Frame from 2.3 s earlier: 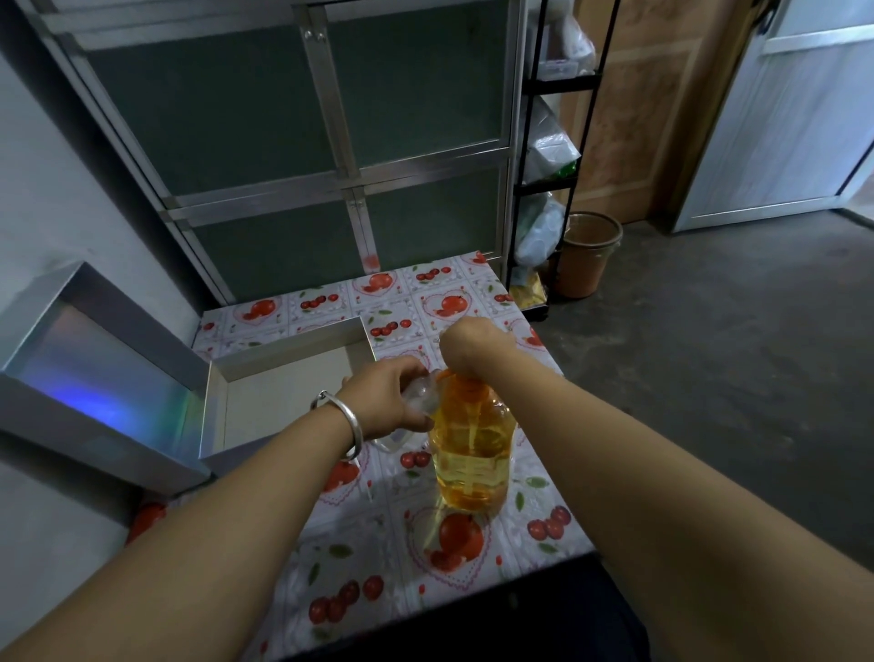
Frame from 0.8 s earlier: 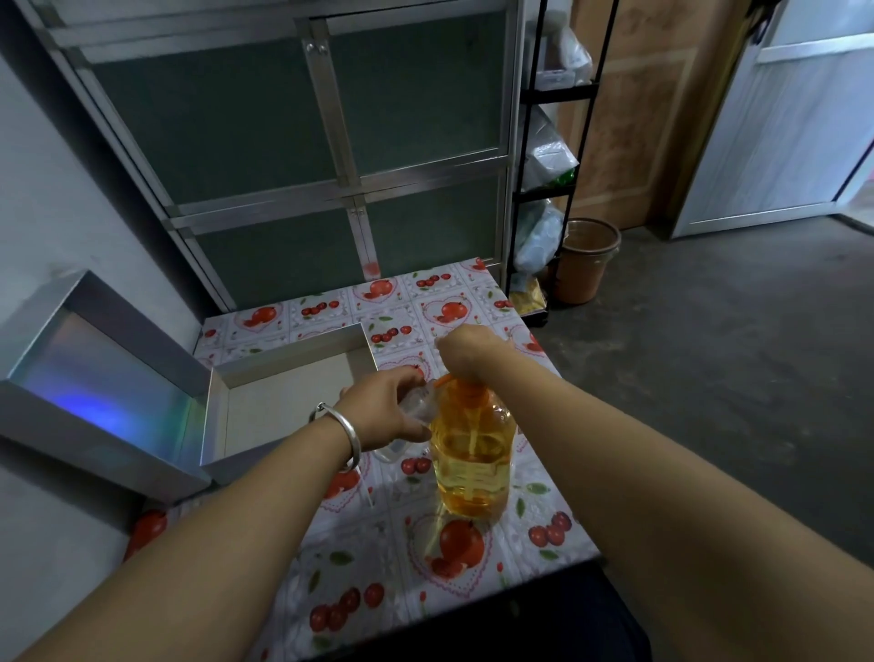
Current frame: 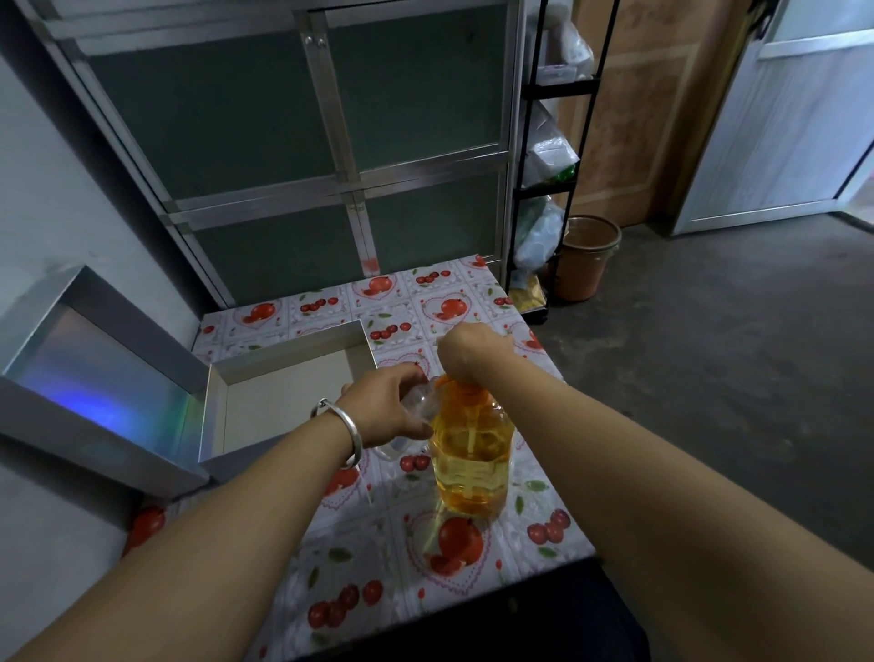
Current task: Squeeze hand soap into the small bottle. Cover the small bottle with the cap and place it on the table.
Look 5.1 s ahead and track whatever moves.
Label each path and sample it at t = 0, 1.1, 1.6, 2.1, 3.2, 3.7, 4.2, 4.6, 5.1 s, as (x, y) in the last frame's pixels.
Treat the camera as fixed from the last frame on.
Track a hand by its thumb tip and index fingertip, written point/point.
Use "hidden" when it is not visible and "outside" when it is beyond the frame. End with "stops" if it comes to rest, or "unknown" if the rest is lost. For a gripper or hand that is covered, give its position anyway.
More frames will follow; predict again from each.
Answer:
small clear plastic bottle: (414, 405) (412, 405) (413, 406) (411, 406) (414, 405) (410, 410) (374, 413) (300, 445) (247, 472)
left hand: (439, 430)/(432, 385) (438, 430)/(430, 388) (439, 432)/(429, 391) (437, 432)/(428, 396) (438, 431)/(432, 390) (433, 425)/(427, 382) (397, 418)/(387, 380) (322, 450)/(307, 413) (270, 483)/(250, 455)
right hand: (451, 352)/(449, 351) (451, 349)/(451, 354) (455, 350)/(456, 354) (453, 353)/(453, 358) (446, 351)/(442, 336) (430, 307)/(444, 343) (374, 323)/(378, 334) (318, 387)/(318, 390) (289, 462)/(303, 463)

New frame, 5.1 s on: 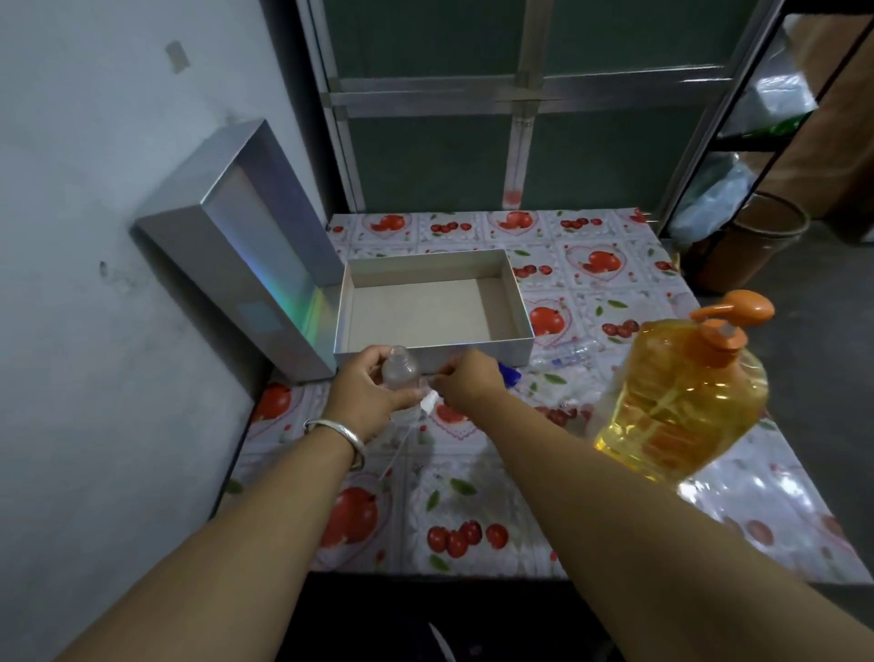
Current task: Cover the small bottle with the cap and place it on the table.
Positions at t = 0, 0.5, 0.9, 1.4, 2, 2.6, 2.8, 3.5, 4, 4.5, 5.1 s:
small clear plastic bottle: (402, 374) (382, 384) (388, 376) (423, 358) (439, 356) (445, 358) (446, 357) (438, 343) (436, 344) (429, 347) (425, 348)
white spray cap with tube: (429, 401) (425, 357) (421, 319) (448, 213) (440, 302) (439, 297) (442, 293) (433, 283) (432, 284) (426, 292) (418, 293)
left hand: (423, 392)/(408, 357) (408, 397)/(391, 362) (412, 393)/(396, 362) (446, 369)/(425, 347) (445, 356)/(445, 333) (459, 353)/(447, 325) (454, 337)/(445, 316) (444, 334)/(442, 308) (441, 327)/(437, 304) (433, 335)/(434, 312) (427, 335)/(422, 313)
right hand: (433, 377)/(441, 382) (417, 396)/(434, 399) (416, 329)/(427, 327) (430, 227)/(445, 216) (430, 319)/(432, 318) (412, 310)/(422, 311) (413, 316)/(433, 311) (418, 299)/(419, 289) (413, 301)/(420, 292) (406, 305)/(418, 298) (406, 312)/(411, 306)

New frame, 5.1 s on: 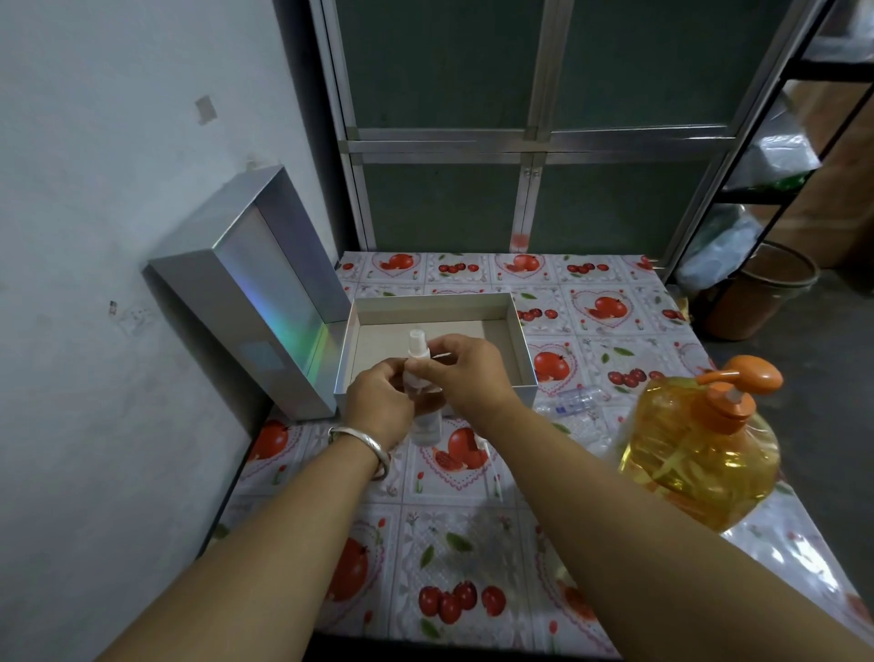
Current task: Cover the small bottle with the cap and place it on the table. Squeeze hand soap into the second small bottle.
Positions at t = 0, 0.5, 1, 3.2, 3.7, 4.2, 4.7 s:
small clear plastic bottle: (423, 400) (400, 410) (370, 428) stops
white spray cap with tube: (418, 345) (396, 373) (365, 401) stops
small clear plastic bottle: (571, 401) (571, 401) (571, 401) hidden (550, 414) (570, 377) (597, 382)
left hand: (428, 382)/(424, 359) (408, 407)/(405, 388) (390, 426)/(367, 407) unknown
right hand: (408, 360)/(413, 353) (391, 390)/(394, 373) (412, 420)/(411, 405) (635, 327)/(638, 348) (641, 329)/(679, 353) (676, 312)/(666, 337) (694, 342)/(678, 296)

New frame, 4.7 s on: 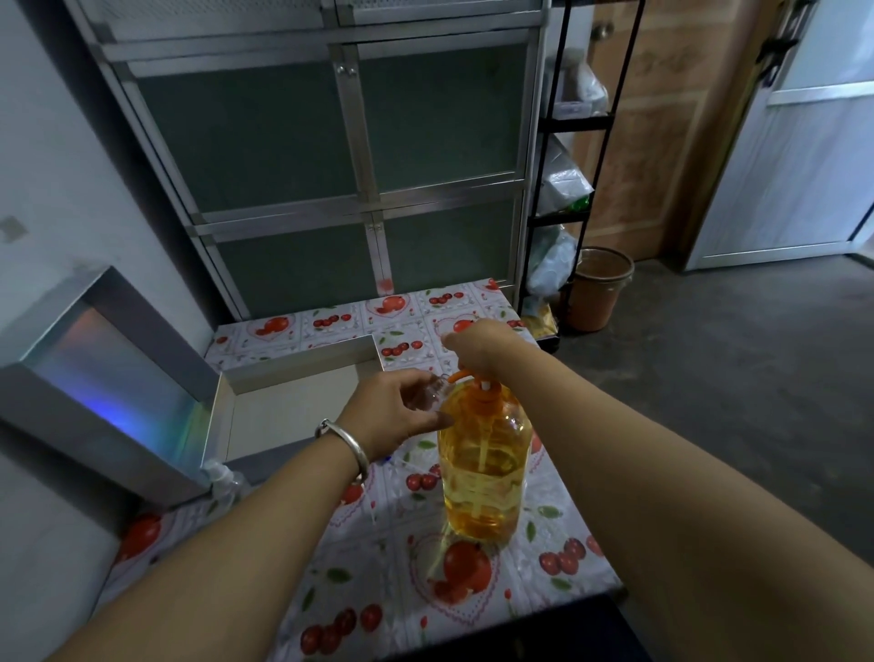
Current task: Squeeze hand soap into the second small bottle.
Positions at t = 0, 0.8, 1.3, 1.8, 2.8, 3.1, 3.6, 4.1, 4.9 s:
left hand: (454, 411)/(441, 373) (456, 420)/(443, 392) (453, 426)/(442, 406) (461, 428)/(444, 415) (459, 429)/(447, 416) (460, 428)/(450, 404) stops
right hand: (463, 350)/(455, 317) (464, 366)/(456, 350) (466, 358)/(469, 359) (458, 358)/(460, 353) (461, 358)/(454, 350) (457, 360)/(449, 337) (460, 356)/(456, 352) (453, 353)/(459, 360) (459, 358)/(453, 350)

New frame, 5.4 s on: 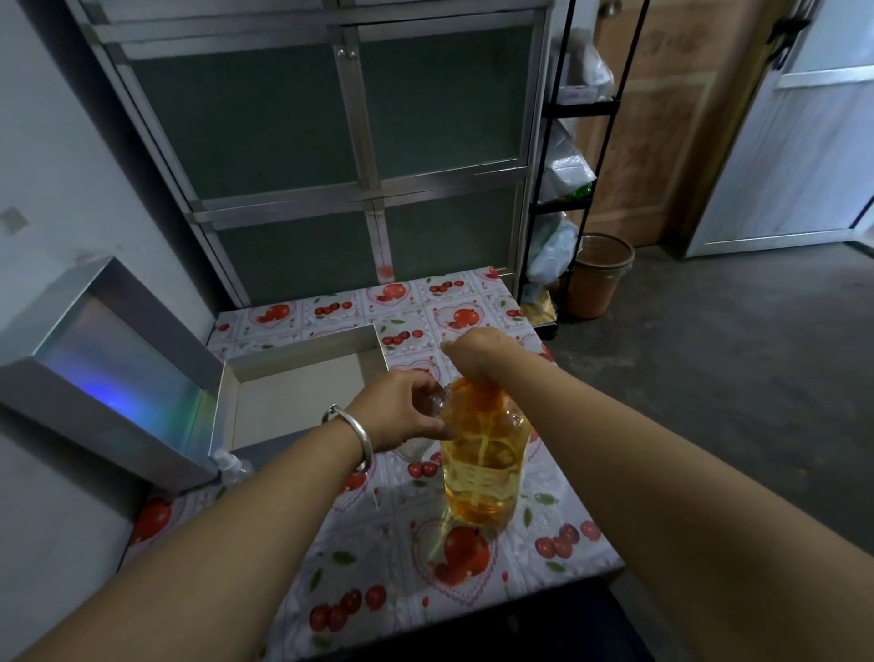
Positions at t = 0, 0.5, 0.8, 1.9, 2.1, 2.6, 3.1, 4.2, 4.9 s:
right hand: (460, 359)/(456, 338) (458, 352)/(457, 336) (451, 351)/(457, 350) (454, 353)/(458, 351) (454, 350)/(459, 337) (457, 351)/(462, 351) (460, 349)/(467, 350) (459, 352)/(462, 352) (456, 355)/(455, 365)

